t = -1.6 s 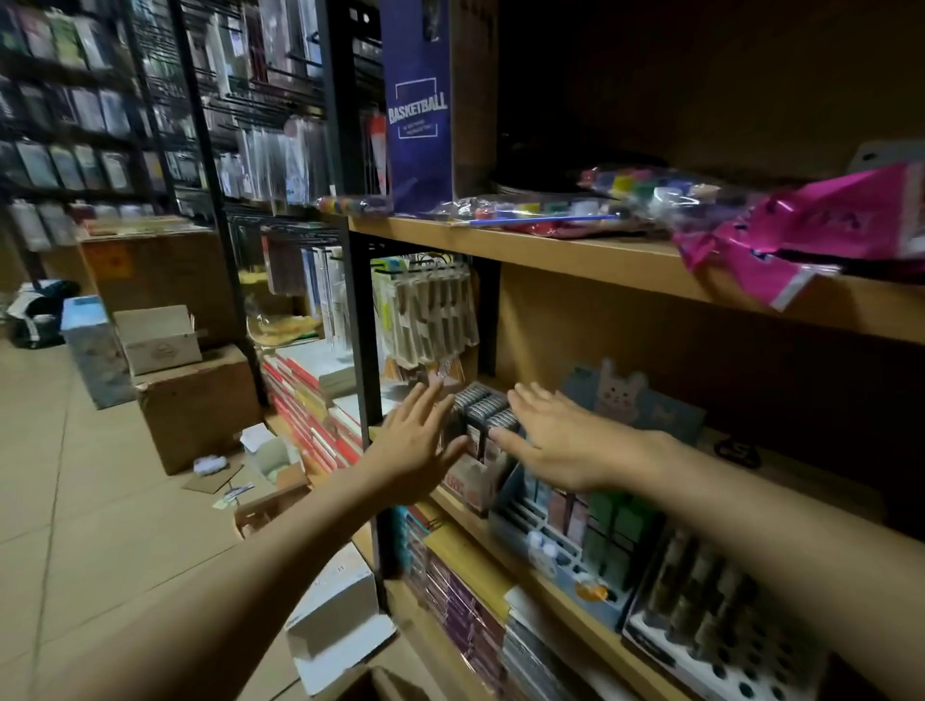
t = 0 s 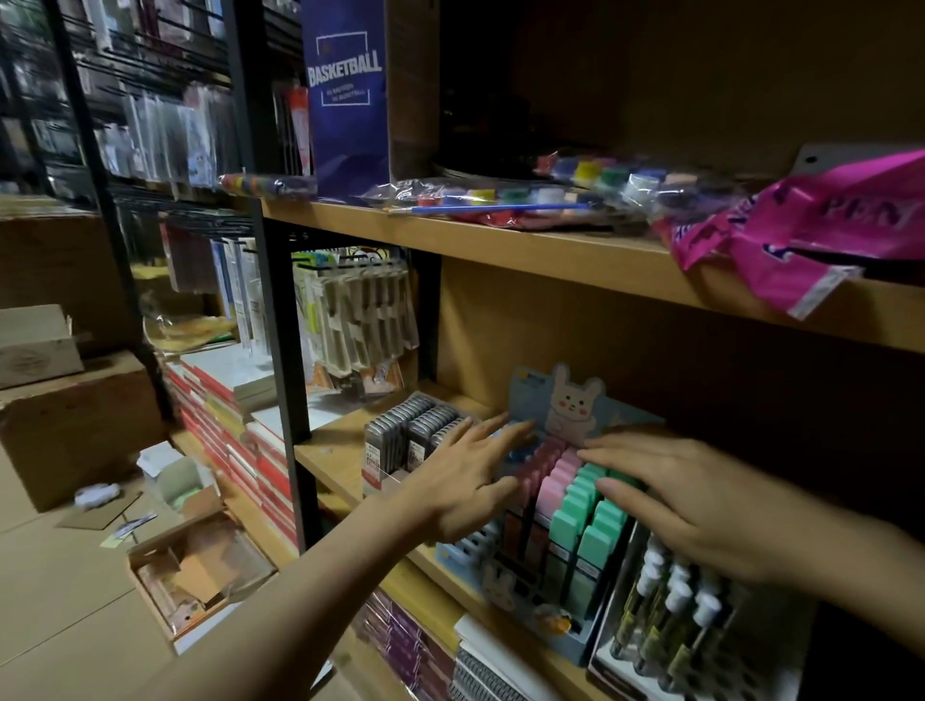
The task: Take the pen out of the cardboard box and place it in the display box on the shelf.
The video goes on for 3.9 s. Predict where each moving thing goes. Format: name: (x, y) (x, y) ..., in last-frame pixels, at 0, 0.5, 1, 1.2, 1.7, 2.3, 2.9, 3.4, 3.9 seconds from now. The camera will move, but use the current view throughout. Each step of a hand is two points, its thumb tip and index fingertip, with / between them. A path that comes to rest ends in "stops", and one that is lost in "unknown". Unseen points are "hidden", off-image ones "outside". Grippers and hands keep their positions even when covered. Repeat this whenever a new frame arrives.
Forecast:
right hand: (597, 475)/(565, 449) (603, 484)/(583, 470) (573, 491)/(560, 468) (588, 476)/(562, 468) (661, 588)/(598, 510) (620, 591)/(598, 504) (679, 585)/(640, 464) (690, 597)/(651, 461) (700, 574)/(651, 455)

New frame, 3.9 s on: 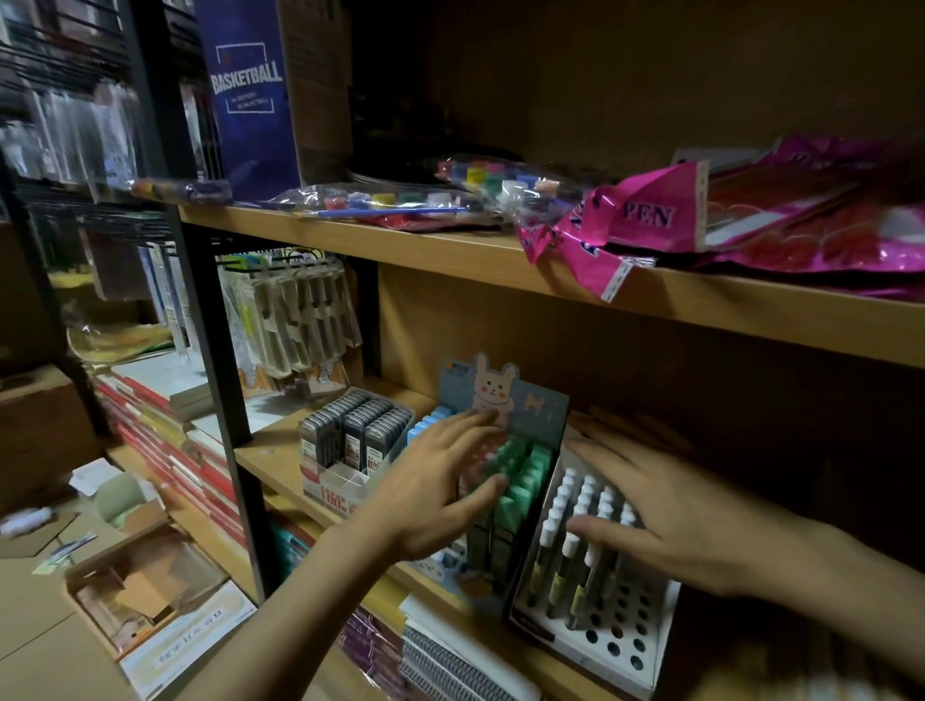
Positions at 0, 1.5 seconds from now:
left hand: (506, 473)/(506, 421) (477, 510)/(499, 459)
right hand: (572, 519)/(542, 425) (504, 561)/(499, 466)

